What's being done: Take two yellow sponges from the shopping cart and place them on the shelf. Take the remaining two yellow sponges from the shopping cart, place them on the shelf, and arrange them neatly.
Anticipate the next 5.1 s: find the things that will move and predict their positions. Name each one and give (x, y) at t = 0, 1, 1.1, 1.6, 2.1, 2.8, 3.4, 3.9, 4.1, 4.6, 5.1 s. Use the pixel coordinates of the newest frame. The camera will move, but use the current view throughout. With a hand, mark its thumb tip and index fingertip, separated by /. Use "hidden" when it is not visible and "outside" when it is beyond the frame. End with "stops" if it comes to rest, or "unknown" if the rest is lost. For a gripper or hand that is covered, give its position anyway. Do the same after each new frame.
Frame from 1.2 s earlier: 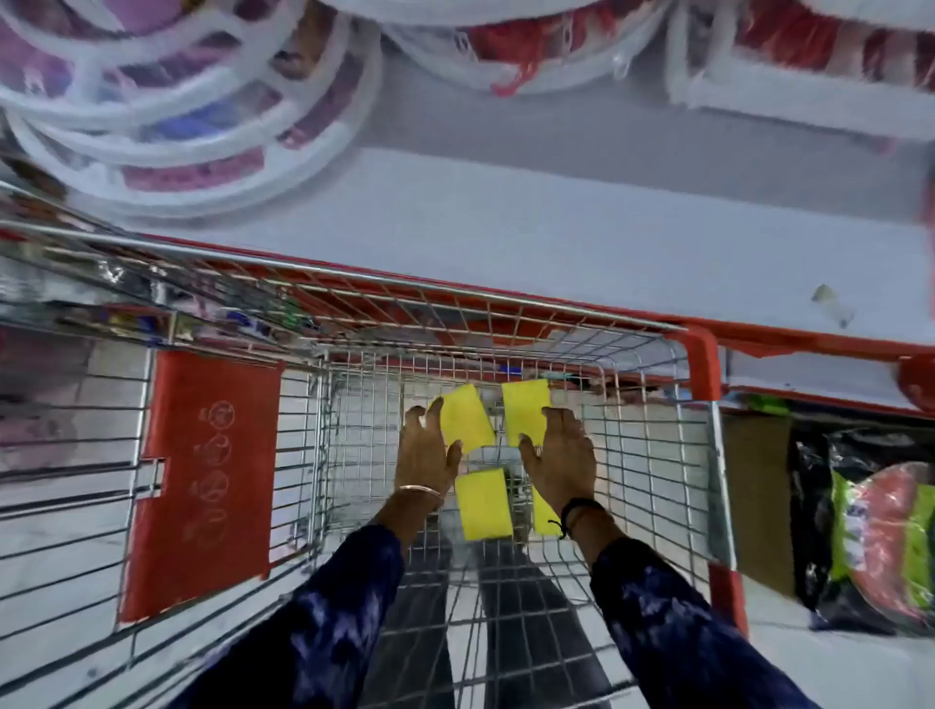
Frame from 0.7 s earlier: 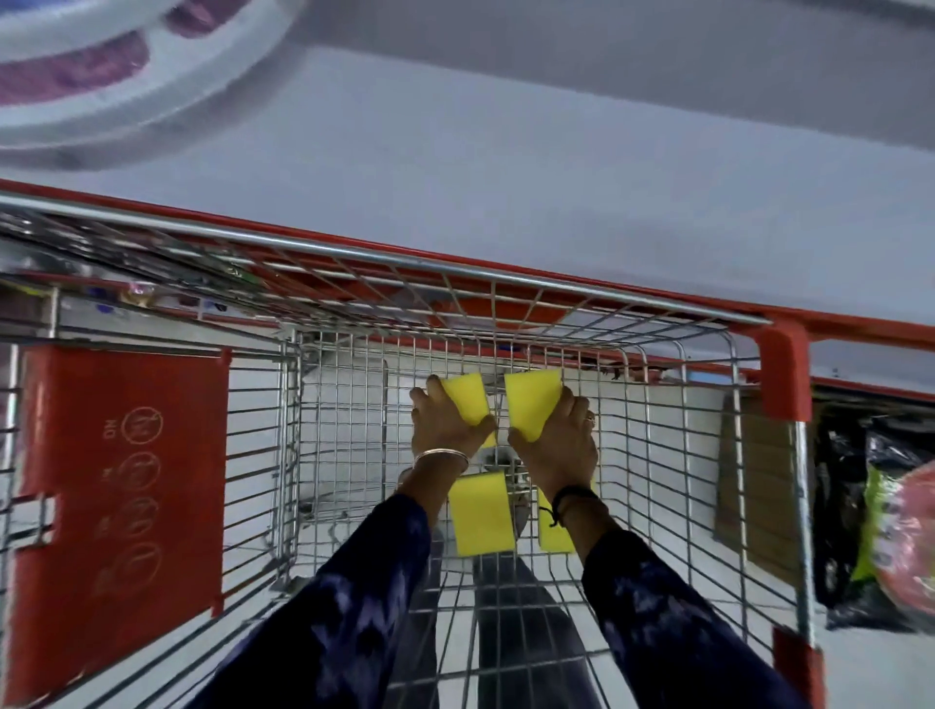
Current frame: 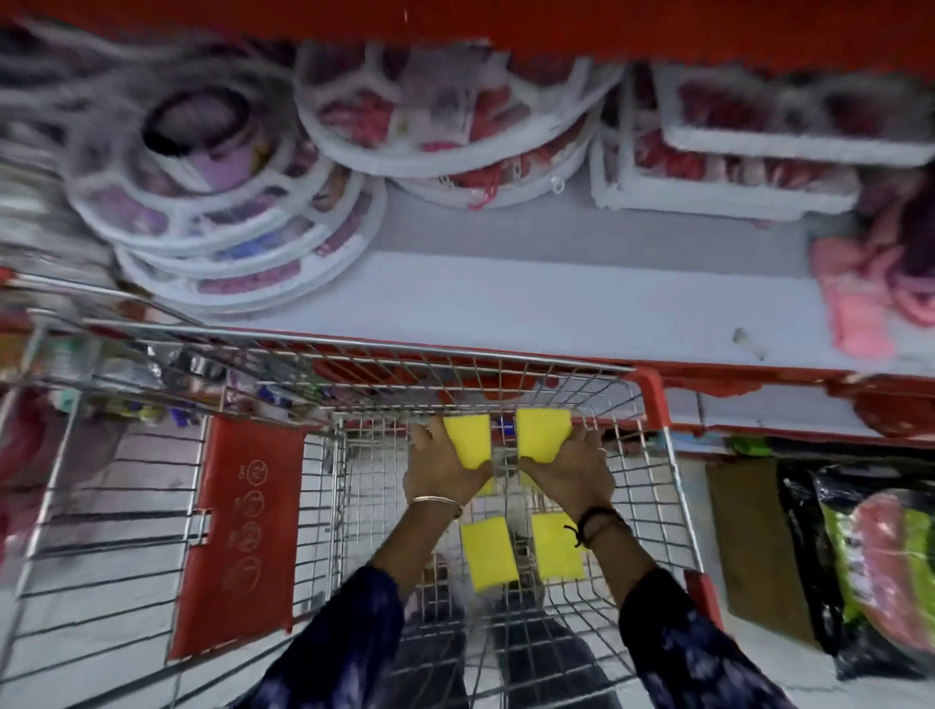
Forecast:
yellow sponge: (467, 443) outside outside outside outside stops
yellow sponge: (542, 437) outside outside outside outside stops
yellow sponge: (489, 551) (489, 551) (489, 551) (489, 551) (489, 551) (489, 551) (495, 547) (499, 507) (505, 480) (558, 357) outside
yellow sponge: (557, 545) (557, 545) (557, 545) (557, 545) (557, 545) (557, 545) (551, 543) (560, 511) (578, 488) (695, 371) outside
left hand: (496, 463)/(431, 410) outside outside outside (584, 43)/outside (500, 505)/(478, 473) (516, 553)/(472, 522) (520, 517)/(475, 469) (529, 488)/(472, 427) (605, 356)/(512, 269) outside
right hand: (514, 458)/(583, 420) outside outside outside (648, 32)/(684, 7) (552, 506)/(578, 484) (530, 542)/(574, 512) (537, 506)/(591, 472) (549, 480)/(618, 444) (649, 337)/(716, 317) outside

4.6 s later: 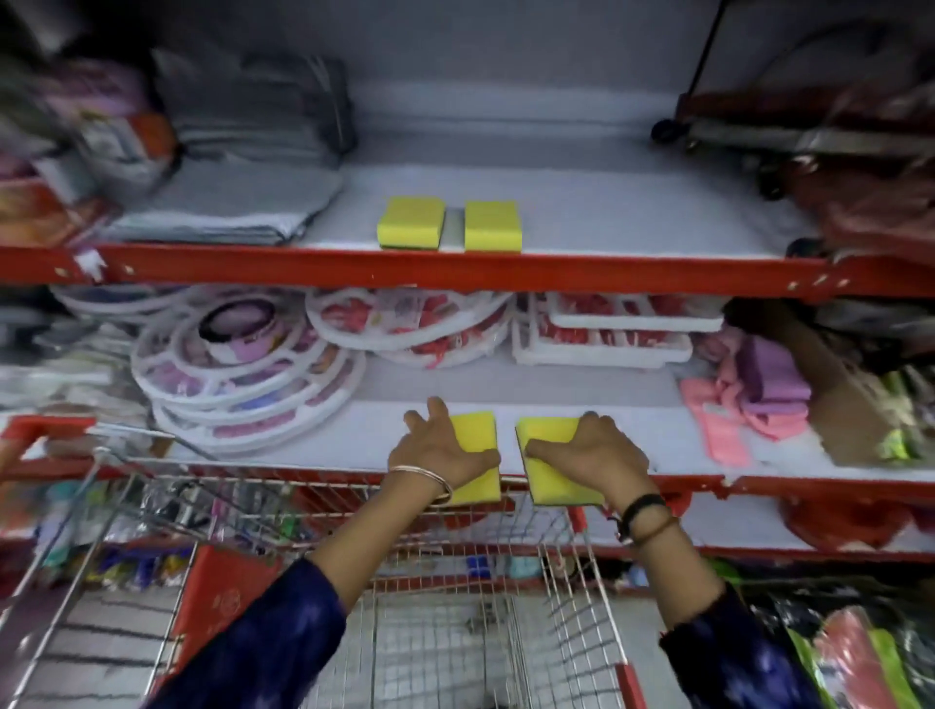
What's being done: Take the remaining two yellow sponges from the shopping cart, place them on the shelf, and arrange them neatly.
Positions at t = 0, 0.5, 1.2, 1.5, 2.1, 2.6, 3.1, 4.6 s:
yellow sponge: (412, 222) (412, 222) (412, 222) (412, 222) (412, 222) (412, 222) (416, 222) (452, 229)
yellow sponge: (470, 458) (545, 235) (573, 220) (577, 220) (583, 228) (571, 223) stops
yellow sponge: (558, 460) (640, 247) (632, 225) (630, 226) (628, 235) stops
left hand: (499, 454)/(440, 401) (578, 229)/(501, 186) (583, 209)/(551, 203) (567, 215)/(556, 203) (561, 246)/(559, 228) (573, 220)/(557, 205) (401, 218)/(423, 202) (438, 236)/(457, 229)
right hand: (523, 439)/(576, 427) (598, 218)/(642, 238) (601, 204)/(633, 215) (616, 210)/(632, 191) (611, 228)/(628, 213) (610, 217)/(634, 203) (497, 213)/(496, 197) (517, 235)/(520, 216)

